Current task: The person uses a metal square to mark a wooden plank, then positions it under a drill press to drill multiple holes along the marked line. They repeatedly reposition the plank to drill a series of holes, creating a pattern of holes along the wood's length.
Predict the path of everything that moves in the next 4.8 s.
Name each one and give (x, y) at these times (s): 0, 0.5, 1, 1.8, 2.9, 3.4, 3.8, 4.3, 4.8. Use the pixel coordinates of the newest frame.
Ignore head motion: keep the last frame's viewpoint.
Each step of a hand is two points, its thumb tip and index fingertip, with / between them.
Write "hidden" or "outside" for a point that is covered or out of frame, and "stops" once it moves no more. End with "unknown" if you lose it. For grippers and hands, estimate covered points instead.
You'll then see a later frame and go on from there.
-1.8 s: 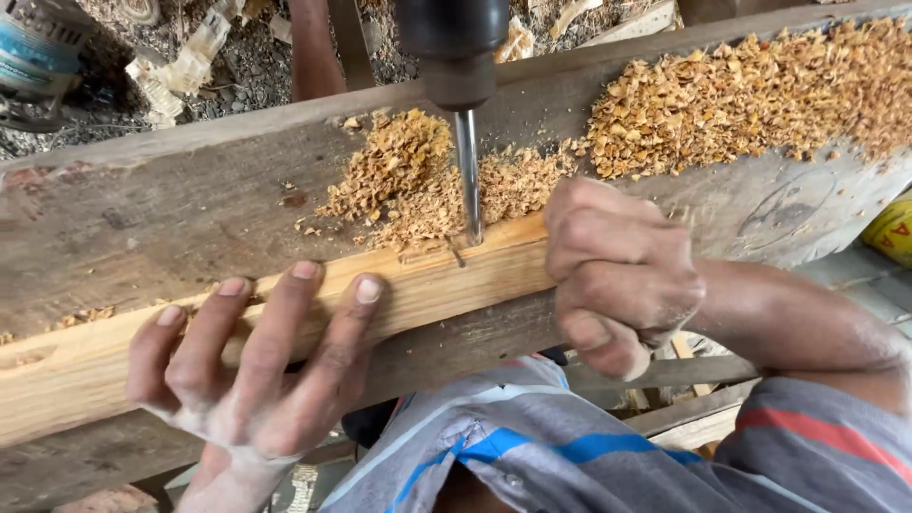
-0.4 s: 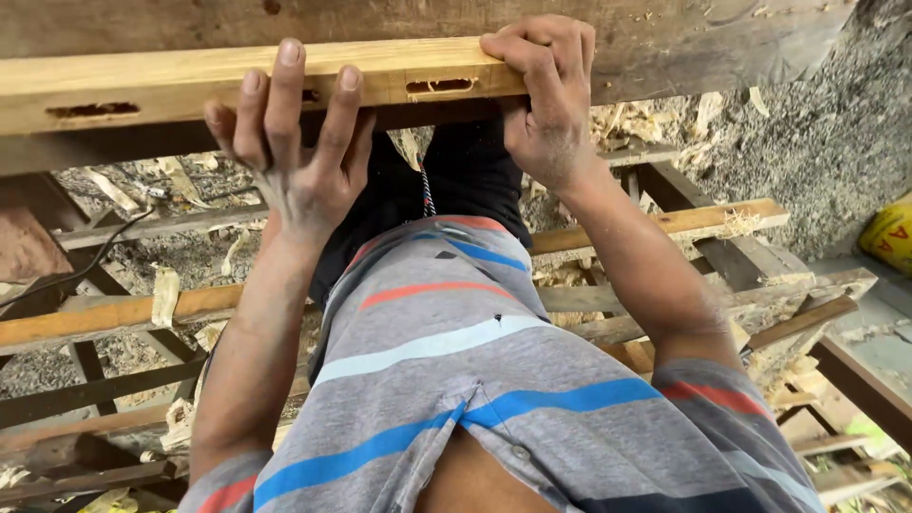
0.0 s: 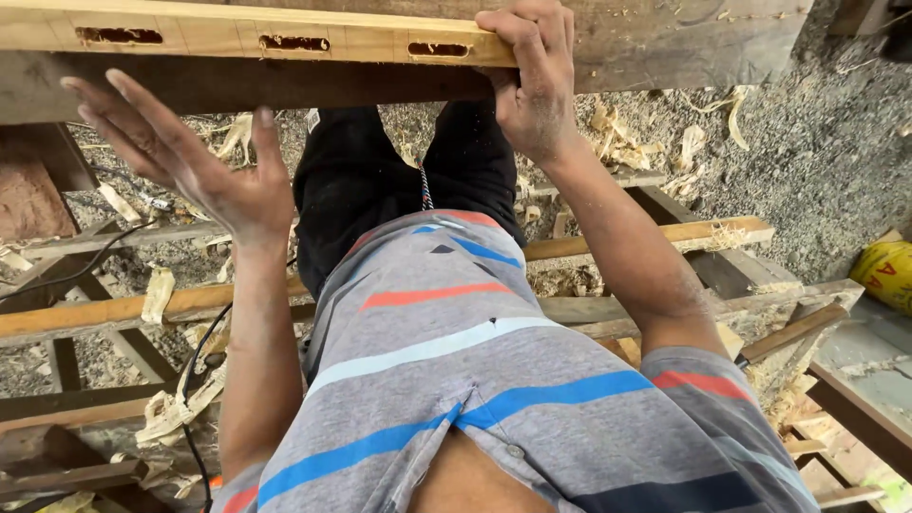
wooden plank with three slots: (242, 31) (266, 102) (95, 275) outside (340, 120) (410, 117) (410, 108) (494, 3) outside
left hand: (268, 105)/(121, 87) (287, 190)/(285, 160) (41, 284)/(138, 219) outside (196, 143)/outside (223, 149)/(160, 143) (226, 112)/(181, 121) (329, 34)/outside outside
right hand: (512, 65)/(489, 22) (401, 168)/(413, 137) (220, 372)/(183, 318) outside (559, 97)/(589, 107) (645, 51)/(647, 75) (661, 56)/(642, 64) (666, 37)/outside outside

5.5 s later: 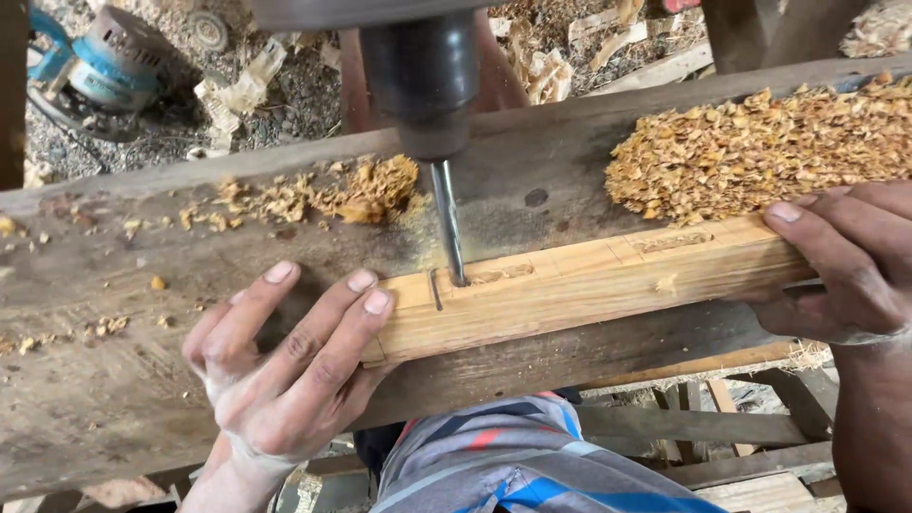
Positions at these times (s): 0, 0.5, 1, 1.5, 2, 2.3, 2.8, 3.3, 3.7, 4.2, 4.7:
wooden plank with three slots: (613, 276) (595, 273) (605, 273) (620, 279) (603, 310) (513, 342) (482, 324) (484, 306) (438, 324) (500, 310) (468, 444)
left hand: (370, 364)/(381, 297) (332, 358)/(340, 301) (362, 346)/(350, 295) (377, 358)/(385, 295) (338, 374)/(335, 324) (298, 408)/(256, 372) (221, 385)/(189, 361) (225, 385)/(173, 346) (167, 379)/(99, 349) (229, 367)/(191, 349) outside
right hand: (746, 300)/(779, 213) (710, 295)/(742, 207) (708, 296)/(751, 206) (746, 269)/(779, 202) (729, 266)/(729, 244) (699, 331)/(736, 274) (743, 273)/(723, 245) (725, 278)/(735, 233) (683, 258)/(678, 248) (760, 261)/(753, 235) (642, 415)/(696, 373)

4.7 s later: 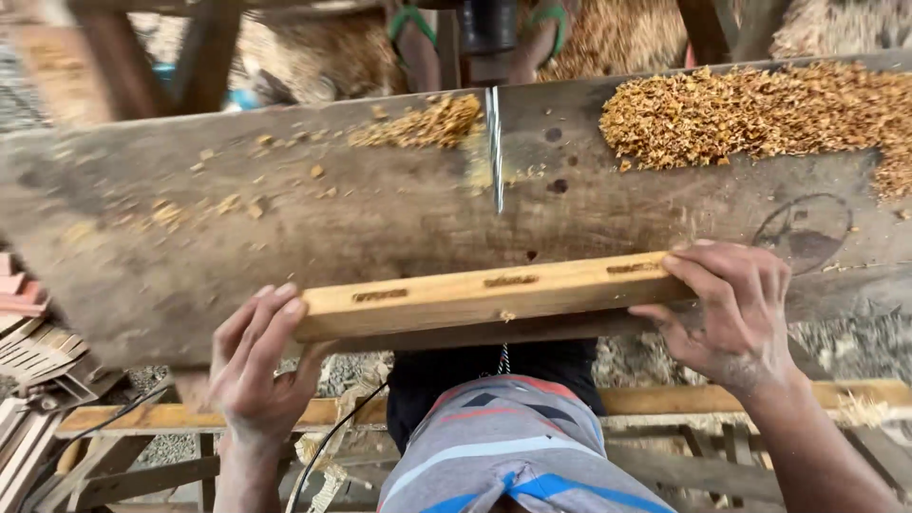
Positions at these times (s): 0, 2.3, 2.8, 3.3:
right hand: (633, 312)/(670, 259) (720, 250)/(796, 205) (714, 250)/(775, 210) (714, 273)/(775, 230)

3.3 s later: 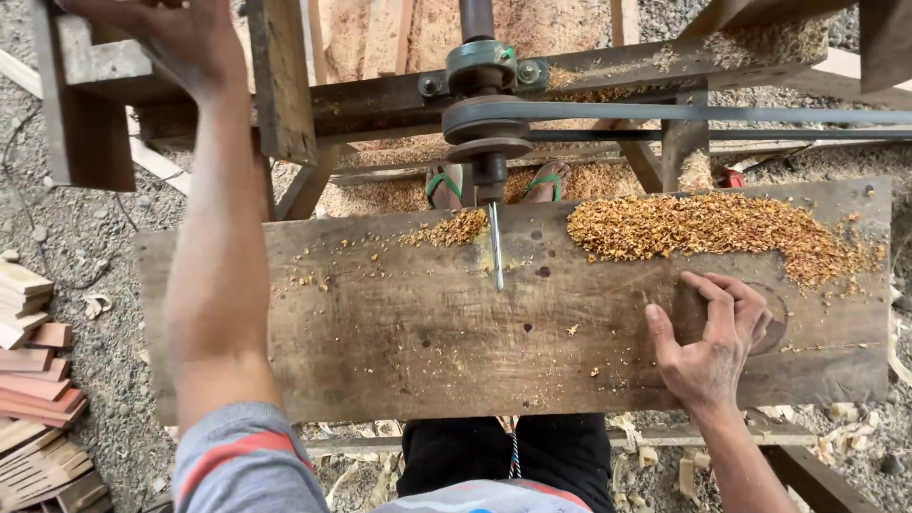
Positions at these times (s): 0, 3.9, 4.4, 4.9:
pencil-marked wooden plank without slots: hidden hidden (848, 511) outside
left hand: outside outside/(579, 491) (454, 424)/(471, 347) (325, 315)/(257, 311)

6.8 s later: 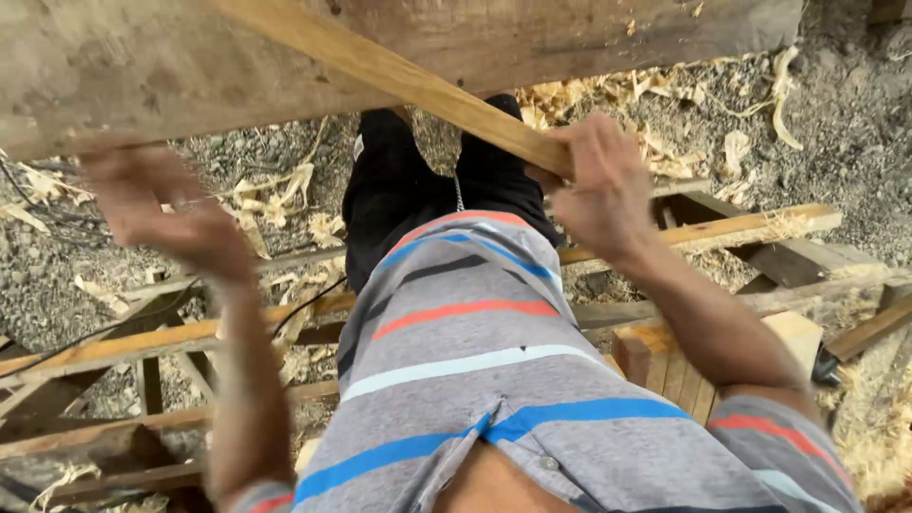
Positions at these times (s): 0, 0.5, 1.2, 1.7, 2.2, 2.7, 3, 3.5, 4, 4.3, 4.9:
pencil-marked wooden plank without slots: (385, 71) (465, 71) (305, 12) outside outside outside outside outside outside outside outside
left hand: (180, 160)/(107, 169) (400, 193)/(413, 132) (317, 67)/outside outside outside outside outside outside outside outside outside
right hand: (550, 170)/(558, 143) (477, 150)/(488, 109) outside outside outside outside outside outside outside outside outside

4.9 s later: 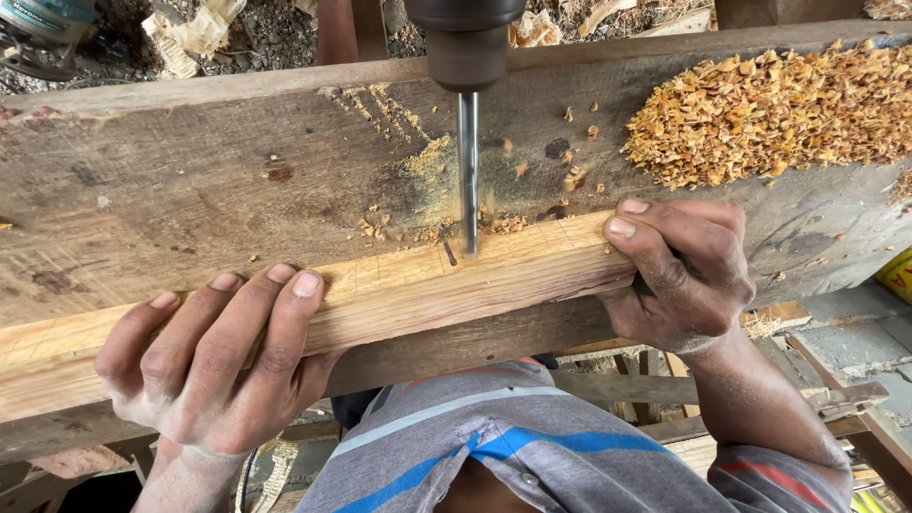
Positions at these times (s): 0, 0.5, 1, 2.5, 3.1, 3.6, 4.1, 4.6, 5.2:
pencil-marked wooden plank without slots: (299, 312) (297, 306) (297, 300) (307, 328) (290, 335) (285, 336) (283, 333) stops
left hand: (310, 345)/(309, 276) (314, 336)/(306, 269) (320, 322)/(304, 265) (320, 339)/(320, 302) (262, 367)/(269, 313) (259, 358)/(269, 310) (266, 351)/(272, 308) (259, 352)/(270, 304) (264, 338)/(270, 297)
right hand: (606, 256)/(615, 230) (611, 248)/(620, 223) (616, 239)/(622, 216) (575, 311)/(597, 263) (565, 315)/(579, 268) (563, 313)/(580, 268) (573, 307)/(581, 266) (603, 283)/(581, 265) (612, 274)/(581, 256)

